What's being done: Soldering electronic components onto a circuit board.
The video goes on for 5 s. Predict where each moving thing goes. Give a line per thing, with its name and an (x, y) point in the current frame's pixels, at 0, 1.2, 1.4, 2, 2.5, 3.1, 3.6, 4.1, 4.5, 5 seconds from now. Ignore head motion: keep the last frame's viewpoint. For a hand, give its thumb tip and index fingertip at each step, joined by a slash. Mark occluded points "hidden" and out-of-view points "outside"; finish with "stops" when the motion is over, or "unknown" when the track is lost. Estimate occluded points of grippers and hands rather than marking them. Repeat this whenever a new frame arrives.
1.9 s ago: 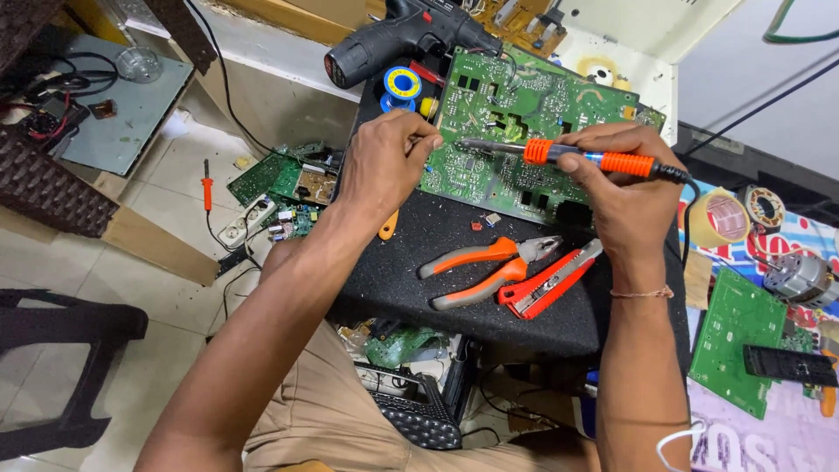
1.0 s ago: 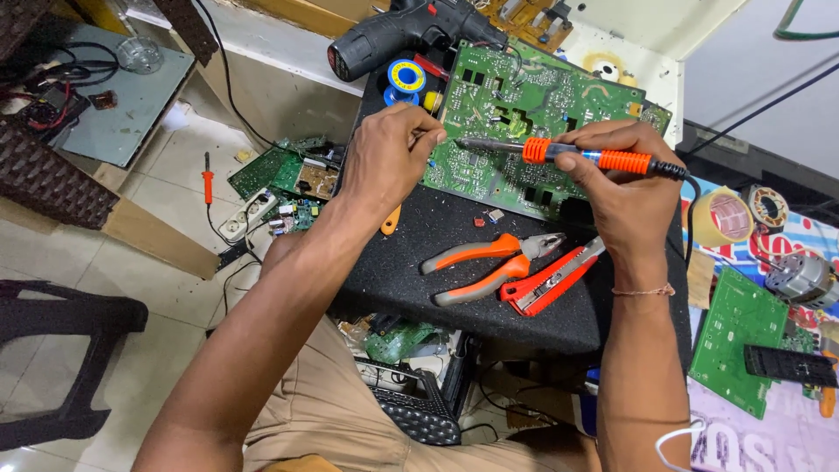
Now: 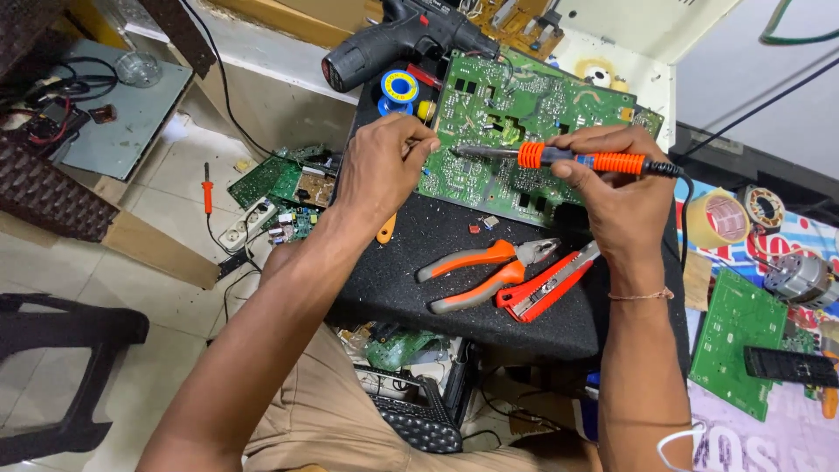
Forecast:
orange-handled soldering iron: (565, 159) (587, 143) (588, 142) (591, 140) (587, 145) (577, 150) (570, 151) (558, 155) stops
left hand: (427, 145)/(431, 142) (429, 143)/(427, 148) (428, 137)/(423, 144) (394, 143)/(397, 132) (394, 172)/(396, 160) (415, 165)/(414, 158) (413, 160)/(415, 159) (415, 163)/(410, 168) stops
right hand: (547, 157)/(579, 151) (578, 148)/(615, 139) (579, 146)/(616, 140) (587, 144)/(625, 138) (579, 151)/(613, 142) (566, 152)/(598, 143) (561, 150)/(590, 147) (547, 154)/(576, 149) stops

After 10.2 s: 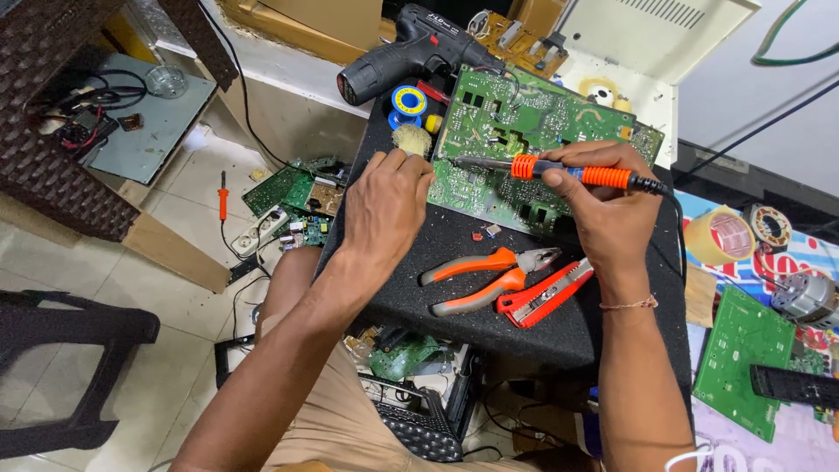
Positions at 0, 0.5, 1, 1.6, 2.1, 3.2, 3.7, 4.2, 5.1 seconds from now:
right hand: (544, 169)/(570, 166) (543, 168)/(572, 166) (545, 168)/(572, 165) (548, 169)/(573, 166) (554, 166)/(580, 164) (540, 177)/(568, 172) (538, 184)/(566, 176) (534, 190)/(561, 183) (535, 192)/(558, 189)

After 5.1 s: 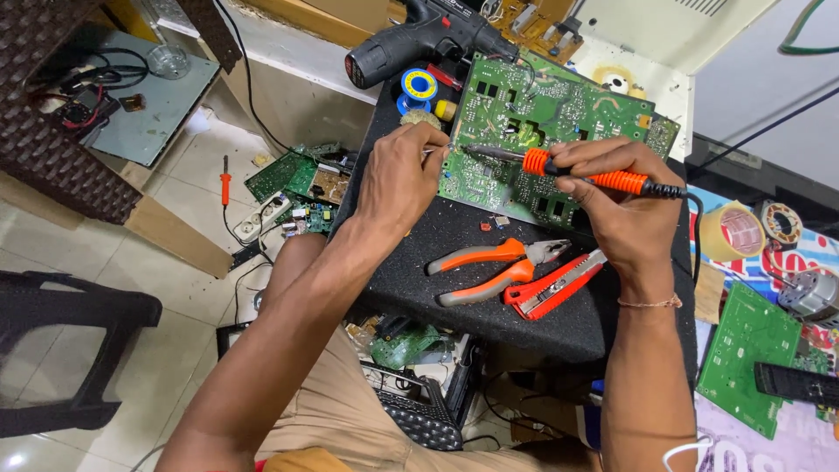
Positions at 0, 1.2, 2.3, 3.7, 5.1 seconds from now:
orange-handled soldering iron: (569, 170) (569, 185) (574, 182) (576, 172) (592, 164)
left hand: (441, 150)/(443, 143) (444, 151)/(445, 141) (445, 147)/(452, 137) (449, 142)/(454, 134) (451, 141)/(458, 137)
right hand: (552, 179)/(576, 175) (567, 212)/(582, 235) (567, 210)/(578, 217) (559, 185)/(579, 176) (570, 170)/(593, 169)

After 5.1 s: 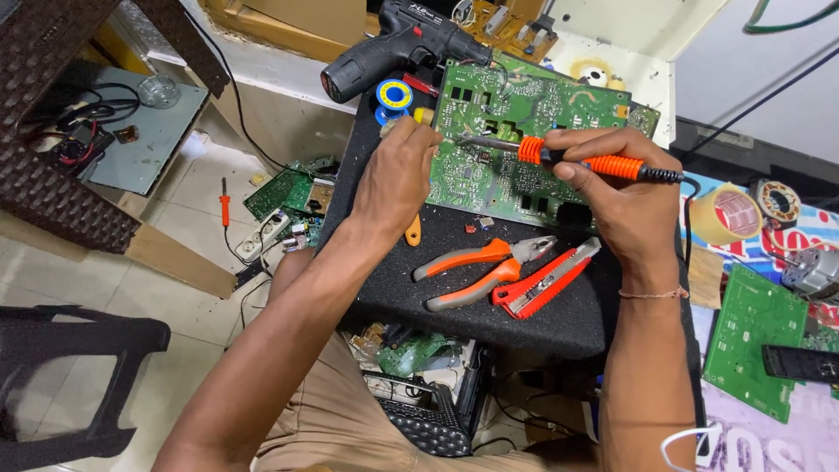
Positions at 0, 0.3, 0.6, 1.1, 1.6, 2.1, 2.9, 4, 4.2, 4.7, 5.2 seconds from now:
orange-handled soldering iron: (566, 157) (573, 155) (576, 155) (581, 152) (588, 151) (586, 153) (563, 163) (554, 167) (554, 166) stops
left hand: (431, 145)/(438, 141) (431, 145)/(440, 140) (428, 147)/(443, 143) (427, 150)/(442, 135) (426, 148)/(444, 122) (410, 139)/(431, 128) (433, 143)/(430, 138) stops
right hand: (545, 165)/(568, 162) (554, 161)/(576, 160) (557, 161)/(580, 157) (564, 165)/(590, 152) (571, 166)/(598, 153) (571, 167)/(599, 152) (552, 179)/(575, 162) (542, 184)/(560, 168) (541, 181)/(558, 166) (541, 170)/(562, 158) (538, 169)/(562, 156)

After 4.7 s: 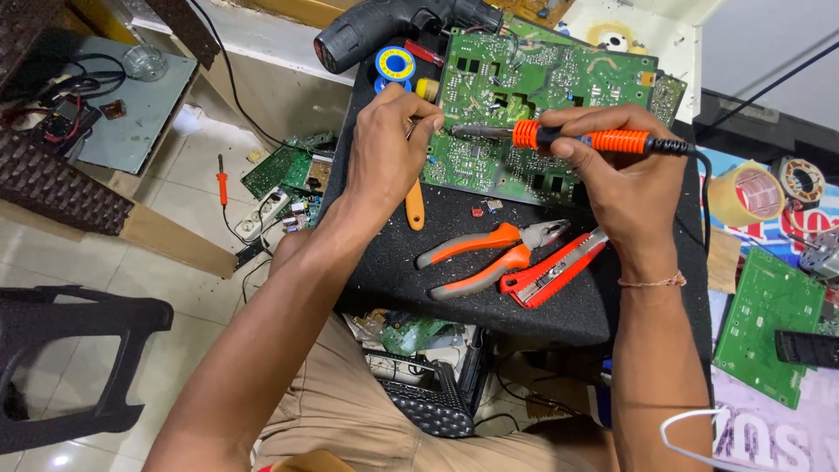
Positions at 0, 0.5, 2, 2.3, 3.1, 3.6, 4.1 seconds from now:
orange-handled soldering iron: (565, 138) (565, 138) (578, 133) (584, 128) (596, 126) (592, 126) (577, 133)
left hand: (433, 121)/(433, 120) (433, 121)/(431, 121) (433, 123)/(436, 122) (434, 124)/(437, 118) (440, 126)/(440, 112) (405, 136)/(407, 122) (412, 143)/(411, 142)
right hand: (550, 149)/(574, 135) (547, 147)/(573, 133) (560, 139)/(588, 125) (569, 133)/(598, 122) (582, 127)/(612, 119) (582, 129)/(608, 117) (568, 140)/(589, 125)

